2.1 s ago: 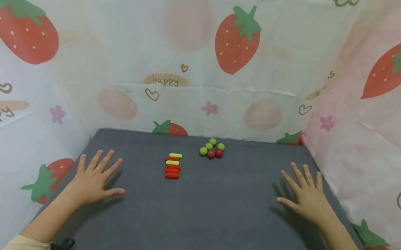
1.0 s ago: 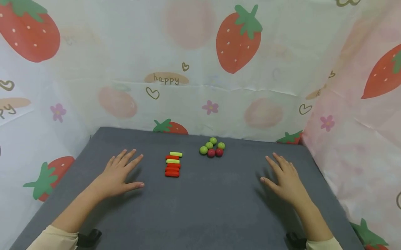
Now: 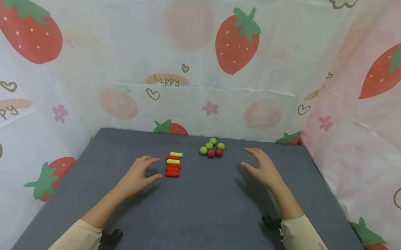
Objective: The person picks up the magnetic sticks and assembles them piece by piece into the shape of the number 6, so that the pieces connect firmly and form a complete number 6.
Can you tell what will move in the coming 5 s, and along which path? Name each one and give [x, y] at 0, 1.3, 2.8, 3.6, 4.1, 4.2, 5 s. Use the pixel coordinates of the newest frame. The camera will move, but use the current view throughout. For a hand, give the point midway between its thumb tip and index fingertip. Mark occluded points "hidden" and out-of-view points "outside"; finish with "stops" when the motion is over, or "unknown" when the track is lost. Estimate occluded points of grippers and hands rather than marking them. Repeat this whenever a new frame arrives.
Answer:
red magnetic stick: [172, 174] [172, 174] [173, 177] [175, 174] [188, 168] [190, 168] [202, 164]
red magnetic ball: [219, 153] [219, 153] [219, 153] [222, 158] [221, 165] [221, 165] [218, 167]
left hand: [162, 166] [171, 171] [169, 173] [172, 170] [184, 165] [186, 164] [197, 162]
right hand: [237, 154] [221, 149] [215, 150] [217, 155] [217, 162] stops

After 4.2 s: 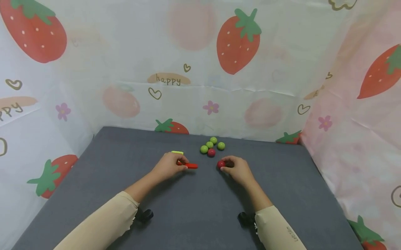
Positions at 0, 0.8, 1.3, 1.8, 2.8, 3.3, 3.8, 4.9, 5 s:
red magnetic stick: [191, 166] [202, 163] [206, 165] [208, 165] [211, 165] [214, 165] stops
left hand: [187, 163] [198, 161] [202, 161] [203, 162] [207, 161] [207, 162] [200, 148] stops

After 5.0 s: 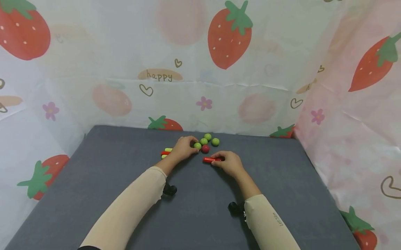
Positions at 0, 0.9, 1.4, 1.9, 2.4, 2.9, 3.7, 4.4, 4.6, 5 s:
red magnetic stick: [209, 160] [207, 161] [204, 161] stops
green magnetic ball: [197, 146] [190, 156] [191, 159] stops
left hand: [197, 144] [189, 154] [190, 157] [191, 158] [188, 155] [176, 156] [165, 161] [166, 164] stops
right hand: [208, 157] [206, 158] [202, 158] stops

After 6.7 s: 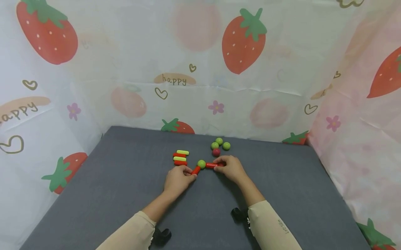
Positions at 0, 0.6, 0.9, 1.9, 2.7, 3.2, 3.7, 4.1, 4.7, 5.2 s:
red magnetic ball: [216, 152] [216, 152] [216, 152] [216, 152] [216, 152] [216, 152] [216, 152] [216, 152] [215, 152] [212, 168]
left hand: [193, 170] [196, 172] [196, 172] [198, 170] [199, 170] [199, 169] stops
right hand: [210, 163] [210, 164] [210, 164] [210, 164] [212, 156] [215, 149] [213, 149] [213, 149] [212, 151] [209, 166]

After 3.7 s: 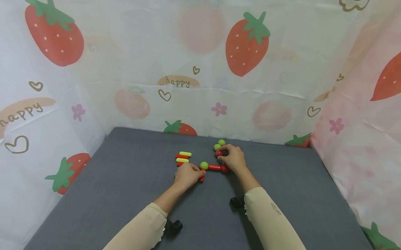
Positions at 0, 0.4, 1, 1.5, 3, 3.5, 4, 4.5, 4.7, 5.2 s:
red magnetic ball: [219, 154] [218, 154] [218, 154] [215, 170] [204, 183] stops
left hand: [201, 171] [201, 170] [202, 170] [203, 168] [202, 169] [194, 166] [181, 160] [182, 162] stops
right hand: [216, 151] [216, 151] [215, 152] [212, 167] [203, 179] stops

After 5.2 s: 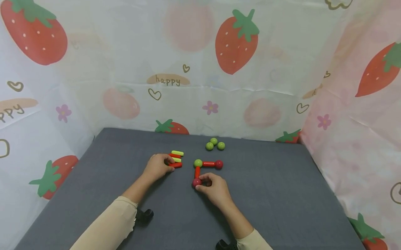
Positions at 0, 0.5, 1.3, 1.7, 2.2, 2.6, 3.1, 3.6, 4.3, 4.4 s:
red magnetic stick: [175, 165] [178, 173] [182, 180] [185, 184] [189, 183] [192, 184] [194, 186] stops
left hand: [174, 163] [176, 171] [180, 178] [183, 182] [186, 182] [189, 184] [192, 185] [193, 182] stops
right hand: [196, 179] [195, 177] [195, 173] [195, 172] [195, 173] [195, 172] [194, 172] [195, 172] [204, 159] [207, 154]

